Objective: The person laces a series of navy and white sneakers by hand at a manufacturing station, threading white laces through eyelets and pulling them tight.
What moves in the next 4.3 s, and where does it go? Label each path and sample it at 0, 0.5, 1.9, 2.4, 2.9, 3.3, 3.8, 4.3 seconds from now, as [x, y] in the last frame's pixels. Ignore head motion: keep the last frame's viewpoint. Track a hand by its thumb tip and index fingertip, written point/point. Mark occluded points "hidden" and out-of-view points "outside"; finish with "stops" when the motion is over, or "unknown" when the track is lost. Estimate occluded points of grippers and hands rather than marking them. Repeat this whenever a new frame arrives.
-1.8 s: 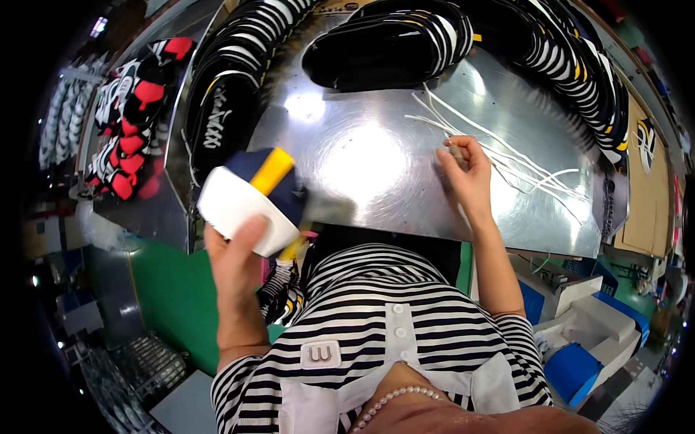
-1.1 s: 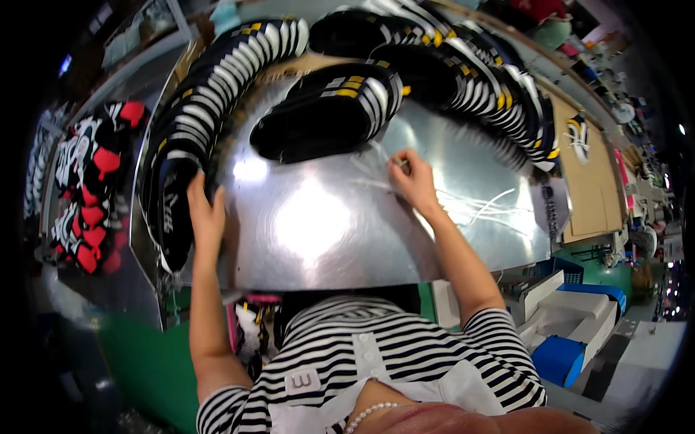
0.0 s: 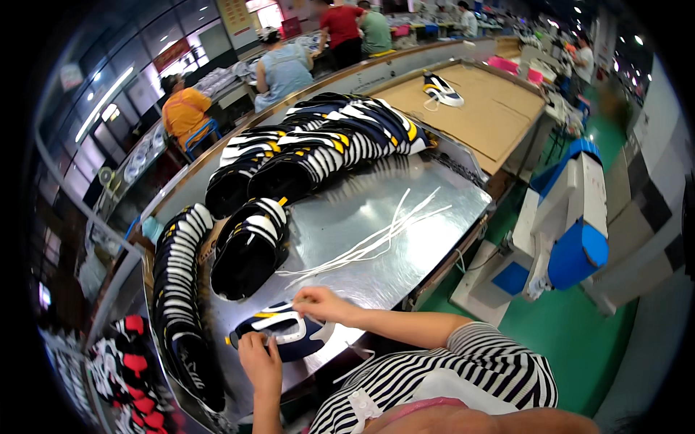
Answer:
navy and white sneaker upper: [282, 331] [283, 341] [297, 323] [303, 325] [282, 324] [300, 314] [291, 312] [291, 312]
white shoelace: [320, 329] [323, 335] [325, 318] [330, 328] [315, 335] [329, 324] [320, 311] [359, 310]
small lacing hook tool: hidden [301, 311] [331, 304] [336, 294] [341, 284] [338, 296] [334, 309] [415, 329]
left hand: [273, 341]/[263, 339] [280, 332]/[284, 333] [307, 314]/[310, 307] [318, 323]/[316, 316] [289, 324]/[296, 318] [314, 331]/[310, 315] [311, 326]/[305, 317] [296, 327]/[289, 317]
right hand: [295, 307]/[295, 308] [292, 315]/[291, 307] [323, 314]/[327, 301] [328, 310]/[330, 311] [333, 295]/[332, 278] [320, 284]/[323, 269] [319, 321]/[331, 322] [404, 343]/[409, 342]

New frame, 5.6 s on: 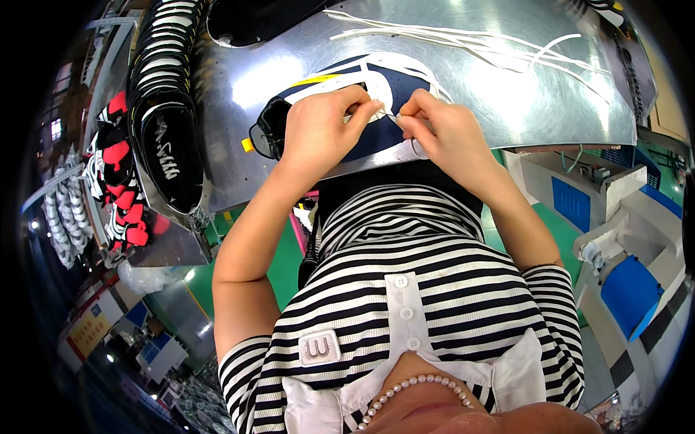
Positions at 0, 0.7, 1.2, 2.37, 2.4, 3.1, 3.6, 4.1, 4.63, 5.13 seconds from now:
navy and white sneaker upper: [353, 109] [337, 118] [334, 120] [352, 107] [354, 105] [359, 111] [373, 113] [380, 114] [372, 111] [356, 110]
white shoelace: [407, 71] [407, 144] [367, 155] [342, 126] [358, 151] [411, 121] [417, 127] [413, 132] [405, 135] [397, 118]
small lacing hook tool: [406, 123] [515, 85] [434, 84] [453, 82] [453, 81] [447, 93] [435, 97] [457, 118] [436, 96] [416, 78]
left hand: [377, 111]/[366, 104] [355, 150]/[370, 135] [368, 126]/[371, 130] [279, 180]/[278, 174] [341, 197]/[343, 191] [346, 122]/[334, 97] [403, 95]/[392, 103] [402, 107]/[388, 104] [396, 118]/[394, 120] [354, 102]/[371, 110]
right hand: [401, 120]/[408, 118] [477, 89]/[492, 74] [393, 105]/[417, 71] [426, 81]/[450, 68] [422, 82]/[450, 66] [414, 99]/[413, 91] [407, 106]/[419, 75] [436, 114]/[441, 110] [410, 112]/[421, 94] [400, 90]/[403, 78]

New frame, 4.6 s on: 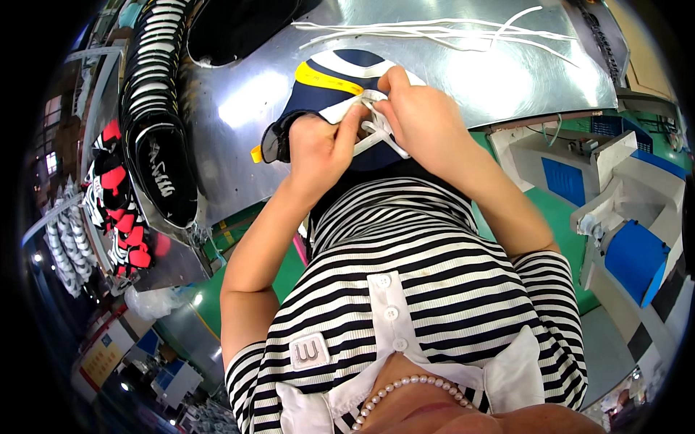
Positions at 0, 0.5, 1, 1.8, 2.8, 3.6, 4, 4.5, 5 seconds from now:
navy and white sneaker upper: [342, 109] [329, 110] [328, 109] [340, 115] [329, 113] [320, 115] [324, 122] [332, 128] [328, 134]
white shoelace: [378, 128] [367, 114] [366, 107] [352, 109] [360, 100] [356, 112] [367, 151] [374, 147] [363, 127]
small lacing hook tool: [401, 86] [381, 72] [363, 61] hidden [378, 129] [424, 121] [366, 125] [377, 104] [361, 89]
left hand: [364, 111]/[365, 114] [324, 102]/[343, 108] [343, 89]/[338, 83] [303, 161]/[298, 152] [351, 134]/[340, 123] [347, 140]/[333, 124] [347, 171]/[347, 162] [356, 170]/[352, 161] [346, 124]/[314, 100]
right hand: [379, 105]/[388, 87] [365, 85]/[368, 74] [355, 65]/[358, 56] [356, 56]/[362, 45] [369, 128]/[379, 124] [389, 129]/[399, 115] [354, 140]/[350, 127] [359, 122]/[351, 112] [340, 103]/[338, 100]

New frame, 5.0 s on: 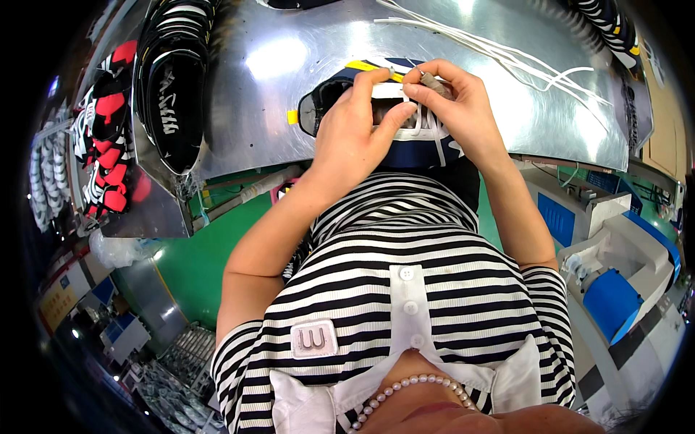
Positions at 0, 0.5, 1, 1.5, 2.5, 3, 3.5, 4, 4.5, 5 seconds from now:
navy and white sneaker upper: [386, 114] [386, 113] [381, 110] [393, 93] [409, 74] [395, 87] [391, 86] [396, 87] [391, 91] [375, 99]
white shoelace: [424, 119] [420, 120] [402, 122] [413, 94] [443, 91] [428, 90] [431, 83] [430, 83] [424, 101] [395, 118]
small lacing hook tool: [434, 84] [447, 112] [458, 104] [468, 98] [471, 118] [464, 104] [469, 80] [449, 128] [446, 134] [405, 96]
left hand: [410, 111]/[380, 76] [394, 102]/[379, 84] [384, 118]/[383, 89] [377, 95]/[383, 73] [427, 119]/[425, 103] [404, 102]/[406, 90] [418, 111]/[403, 92] [418, 113]/[406, 97] [405, 130]/[401, 117] [388, 125]/[395, 119]
right hand: [409, 89]/[406, 84] [432, 111]/[432, 95] [404, 104]/[415, 92] [439, 96]/[456, 93] [444, 118]/[445, 113] [439, 104]/[438, 97] [450, 71]/[453, 62] [438, 124]/[444, 123] [427, 135]/[441, 127] [410, 111]/[410, 100]

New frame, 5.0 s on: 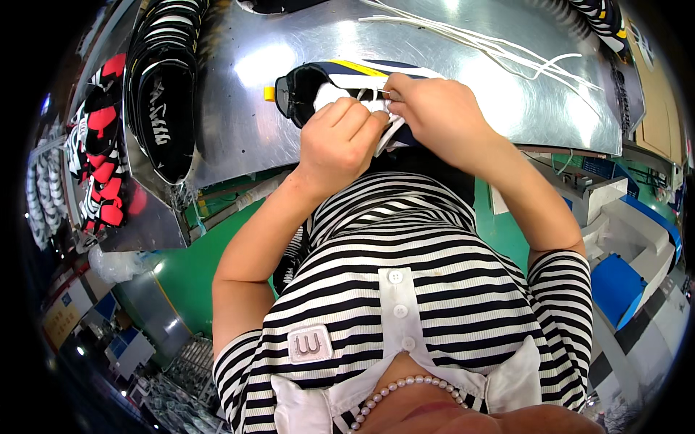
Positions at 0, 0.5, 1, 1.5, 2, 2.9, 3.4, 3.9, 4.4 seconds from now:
navy and white sneaker upper: [361, 100] [378, 101] [364, 100] [358, 102] [358, 101] [363, 98] [365, 95] [372, 90] [368, 87]
white shoelace: [382, 117] [418, 96] [383, 87] [390, 99] [390, 102] [390, 88] [382, 92] [388, 86] [383, 80]
small lacing hook tool: [391, 94] [404, 80] [419, 64] [409, 64] [419, 89] [444, 60] [404, 90] [461, 127] [413, 89]
left hand: [375, 125]/[381, 118] [388, 130]/[391, 119] [367, 74]/[342, 55] [382, 87]/[348, 64] [375, 89]/[347, 62] [376, 105]/[362, 62] [381, 81]/[371, 55] [361, 104]/[347, 69] [376, 113]/[365, 94]
right hand: [397, 109]/[396, 98] outside [392, 73]/[389, 67] [385, 70]/[383, 66] [404, 88]/[410, 82] [420, 58]/[418, 48] [394, 92]/[387, 80] [431, 126]/[426, 119] [385, 87]/[387, 91]

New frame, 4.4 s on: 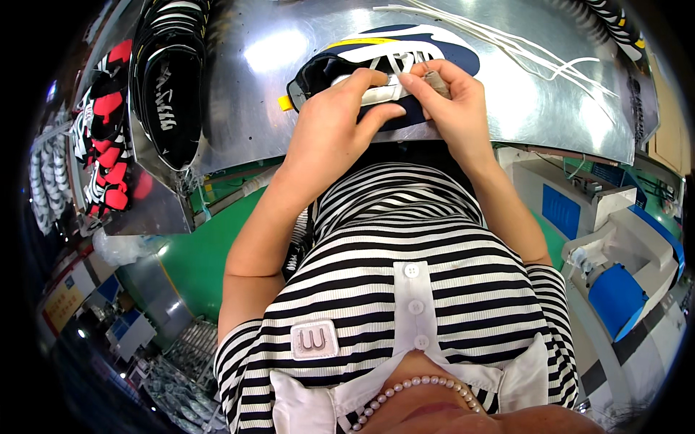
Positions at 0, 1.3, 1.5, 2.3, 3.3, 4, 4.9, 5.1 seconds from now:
navy and white sneaker upper: [386, 76] [386, 80] [386, 79] [390, 106] [215, 145] [198, 74] [169, 77] [169, 77]
navy and white sneaker upper: outside outside outside outside outside outside [352, 57] [369, 67]
white shoelace: [402, 71] [410, 75] [410, 74] [423, 109] hidden hidden hidden hidden
white shoelace: hidden hidden hidden hidden hidden [477, 35] [473, 173] [469, 156]
small lacing hook tool: [432, 82] [426, 112] [432, 119] [454, 62] [441, 8] [466, 11] [519, 114] [490, 97]
left hand: [393, 104]/[382, 84] [395, 107]/[384, 84] [395, 105]/[383, 88] [401, 143]/[397, 130] [217, 181]/[192, 141] [234, 28]/[199, 28] [434, 132]/[437, 93] [370, 81]/[360, 55]
right hand: [403, 78]/[404, 82] [414, 108]/[421, 108] [421, 114]/[427, 115] [439, 60]/[441, 57] [425, 6]/[428, 4] [444, 10]/[448, 8] [503, 110]/[495, 104] [448, 103]/[441, 102]

